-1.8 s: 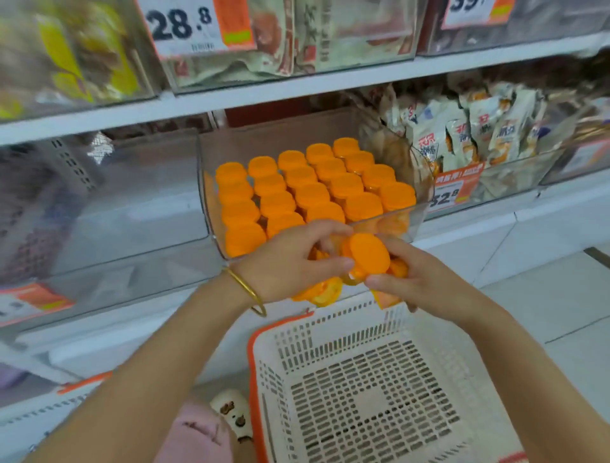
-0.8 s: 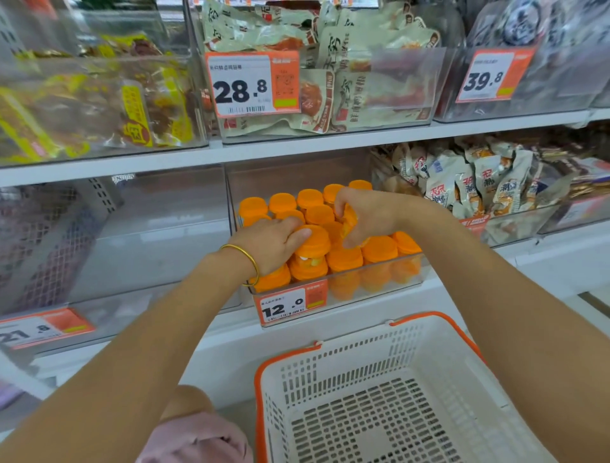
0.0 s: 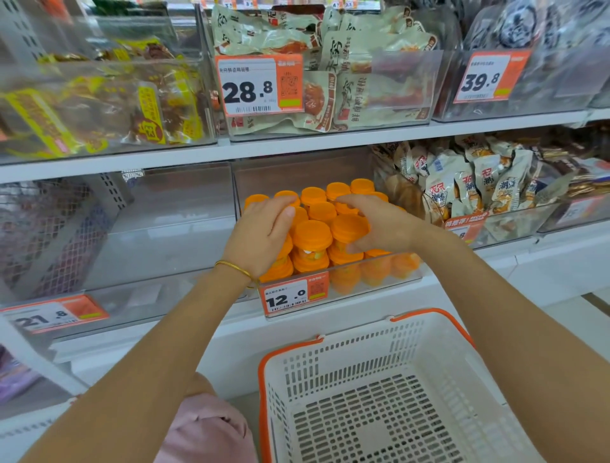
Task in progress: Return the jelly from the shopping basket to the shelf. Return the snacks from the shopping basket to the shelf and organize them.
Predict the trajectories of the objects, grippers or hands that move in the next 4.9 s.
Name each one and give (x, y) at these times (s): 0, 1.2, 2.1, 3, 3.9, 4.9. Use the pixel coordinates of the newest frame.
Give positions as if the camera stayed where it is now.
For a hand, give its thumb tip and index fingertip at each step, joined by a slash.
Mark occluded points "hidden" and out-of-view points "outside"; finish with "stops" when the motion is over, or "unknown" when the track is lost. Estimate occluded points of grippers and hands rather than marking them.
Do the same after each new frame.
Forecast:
orange-lidded jelly cup: (280, 247) (264, 233) stops
empty white basket with orange handles: (381, 406) (448, 423) (483, 350) stops
clear bin of orange jelly cups: (326, 239) (326, 239) (326, 239) (338, 238) (331, 225) (321, 209)
left hand: (291, 207)/(295, 194) (340, 388)/(340, 385) (374, 316)/(375, 306) (289, 285)/(251, 231) (278, 271)/(235, 227) (187, 333)/(145, 297)
right hand: (345, 250)/(336, 194) (376, 404)/(380, 377) (414, 322)/(421, 305) (349, 266)/(360, 262) (334, 249)/(343, 243) (203, 313)/(203, 296)

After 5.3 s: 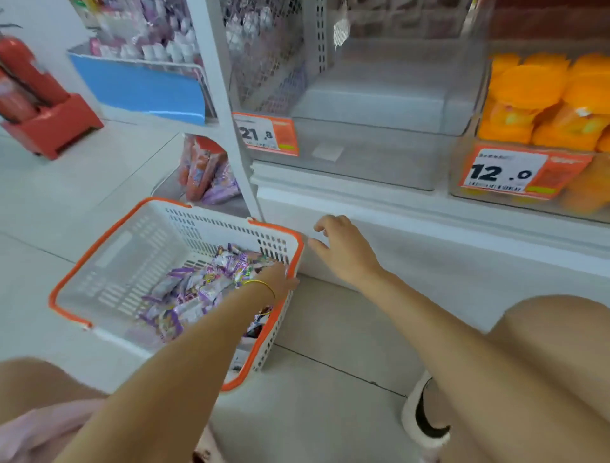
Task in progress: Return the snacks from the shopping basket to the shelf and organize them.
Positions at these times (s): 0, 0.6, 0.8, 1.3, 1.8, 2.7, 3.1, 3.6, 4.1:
white basket of purple candy packets: (181, 286) (229, 299) (263, 319) stops
bunch of purple QQ candy packets: hidden hidden hidden hidden (318, 273) (301, 267) (306, 275) (305, 277) (297, 274)
left hand: (296, 279)/(286, 280) (332, 300)/(346, 295) (379, 324)/(389, 309) (298, 264)/(304, 257) (290, 244)/(298, 271) (279, 260)/(278, 249) (304, 278)/(300, 255) (318, 299)/(296, 286) (307, 268)/(287, 265)
right hand: (312, 237)/(317, 226) (334, 236)/(335, 228) (347, 241)/(348, 234) (340, 326)/(350, 282) (324, 290)/(321, 256) (319, 282)/(319, 257) (316, 291)/(311, 240) (304, 285)/(313, 282) (372, 328)/(373, 325)

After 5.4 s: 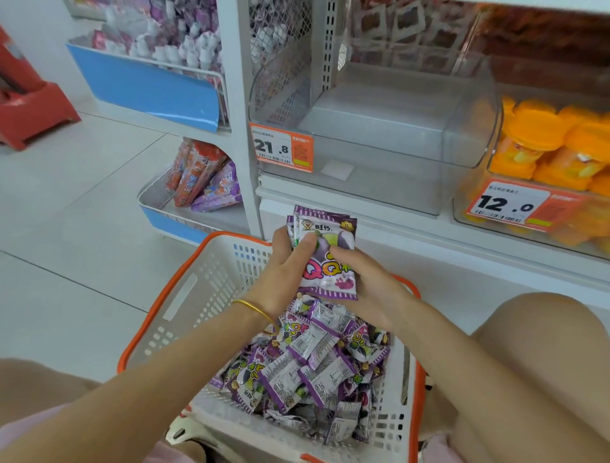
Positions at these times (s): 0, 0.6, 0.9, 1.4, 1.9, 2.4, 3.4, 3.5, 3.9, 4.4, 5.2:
clear bin with 21.8 price tag: (372, 134) (363, 132) (363, 126) (359, 143) (358, 131) (346, 126) (357, 153) stops
bunch of purple QQ candy packets: (324, 253) (385, 221) (399, 213) (387, 97) (311, 115) (312, 110) stops
bunch of purple QQ candy packets: hidden hidden hidden hidden hidden hidden hidden hidden (323, 315) (328, 283) (321, 268)
left hand: (312, 236)/(307, 235) (353, 143)/(357, 130) (357, 129)/(351, 140) (322, 160)/(305, 152) (290, 145)/(296, 158) (291, 147)/(296, 162) (293, 282)/(295, 280) (290, 293)/(291, 292) (291, 288)/(300, 282) (335, 313)/(321, 257) (278, 263)/(284, 252)
right hand: (322, 250)/(309, 243) (385, 211)/(361, 208) (396, 201)/(376, 201) (385, 71)/(371, 75) (297, 113)/(324, 102) (296, 117)/(329, 107) (339, 306)/(341, 297) (334, 313)/(342, 302) (315, 326)/(340, 310) (316, 286)/(329, 278) (348, 273)/(351, 254)

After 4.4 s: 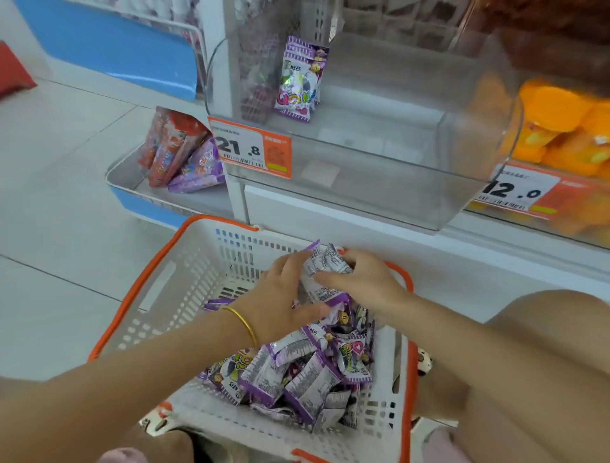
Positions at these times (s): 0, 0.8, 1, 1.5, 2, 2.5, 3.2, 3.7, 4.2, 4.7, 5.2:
bunch of purple QQ candy packets: (322, 272) (314, 256) (320, 252) (317, 271) (316, 266) (321, 259) (300, 252) (312, 265) (319, 220) (325, 90) (294, 97)
left hand: (331, 305)/(314, 244) (267, 251)/(274, 239) (257, 254)/(263, 247) (278, 231)/(272, 248) (285, 234)/(279, 233) (317, 279)/(311, 265) (279, 242)/(263, 237) (318, 251)/(298, 236) (327, 219)/(298, 187) (282, 151)/(275, 125) (282, 150)/(279, 129)
right hand: (309, 276)/(322, 267) (345, 262)/(348, 241) (354, 255)/(357, 231) (346, 273)/(338, 247) (330, 255)/(335, 219) (335, 236)/(341, 217) (340, 253)/(338, 242) (324, 252)/(336, 246) (318, 213)/(319, 193) (302, 93)/(310, 92) (277, 99)/(315, 93)

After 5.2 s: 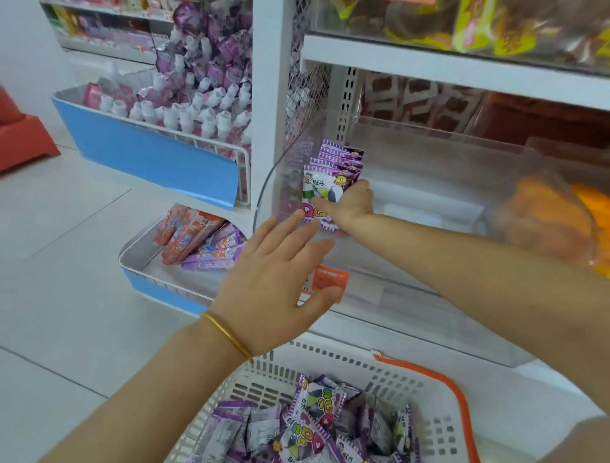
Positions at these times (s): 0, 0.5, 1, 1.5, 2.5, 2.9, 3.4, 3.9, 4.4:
bunch of purple QQ candy packets: hidden hidden hidden (392, 415) outside (349, 433) (323, 416) (349, 419) (360, 409)
left hand: (339, 286)/(327, 250) (334, 282)/(328, 241) (336, 459)/(325, 430) (339, 451)/(331, 425) (354, 442)/(344, 439) (353, 443)/(332, 420) (327, 427)/(310, 420) (336, 411)/(321, 403) (355, 400)/(332, 385)
right hand: (311, 198)/(347, 190) (362, 194)/(377, 178) (377, 436)/(382, 409) (388, 417)/(394, 422) outside/(400, 438) (383, 443)/(389, 426) (393, 441)/(391, 401) (391, 414)/(395, 406) (416, 384)/(404, 402)

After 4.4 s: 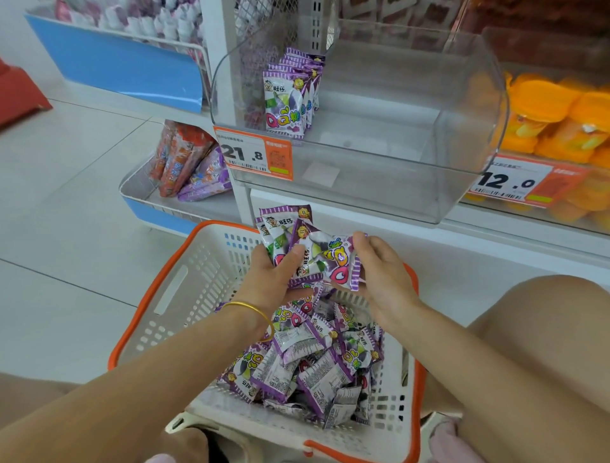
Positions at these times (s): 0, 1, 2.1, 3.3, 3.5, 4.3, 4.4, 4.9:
bunch of purple QQ candy packets: (305, 250) (312, 247) (332, 75) (273, 116) (273, 116) (273, 116) (273, 116) hidden
bunch of purple QQ candy packets: hidden hidden hidden hidden hidden (299, 340) (302, 338) (319, 328)
left hand: (302, 246)/(290, 246) (285, 233)/(293, 242) (271, 129)/(253, 112) (281, 198)/(279, 179) (285, 278)/(281, 268) (270, 300)/(274, 286) (267, 322)/(271, 302) (281, 340)/(277, 328)
right hand: (352, 234)/(343, 250) (334, 235)/(330, 246) (309, 84)/(319, 85) (325, 151)/(330, 146) (323, 297)/(333, 302) (288, 355)/(305, 336) (297, 353)/(311, 336) (322, 330)/(338, 318)

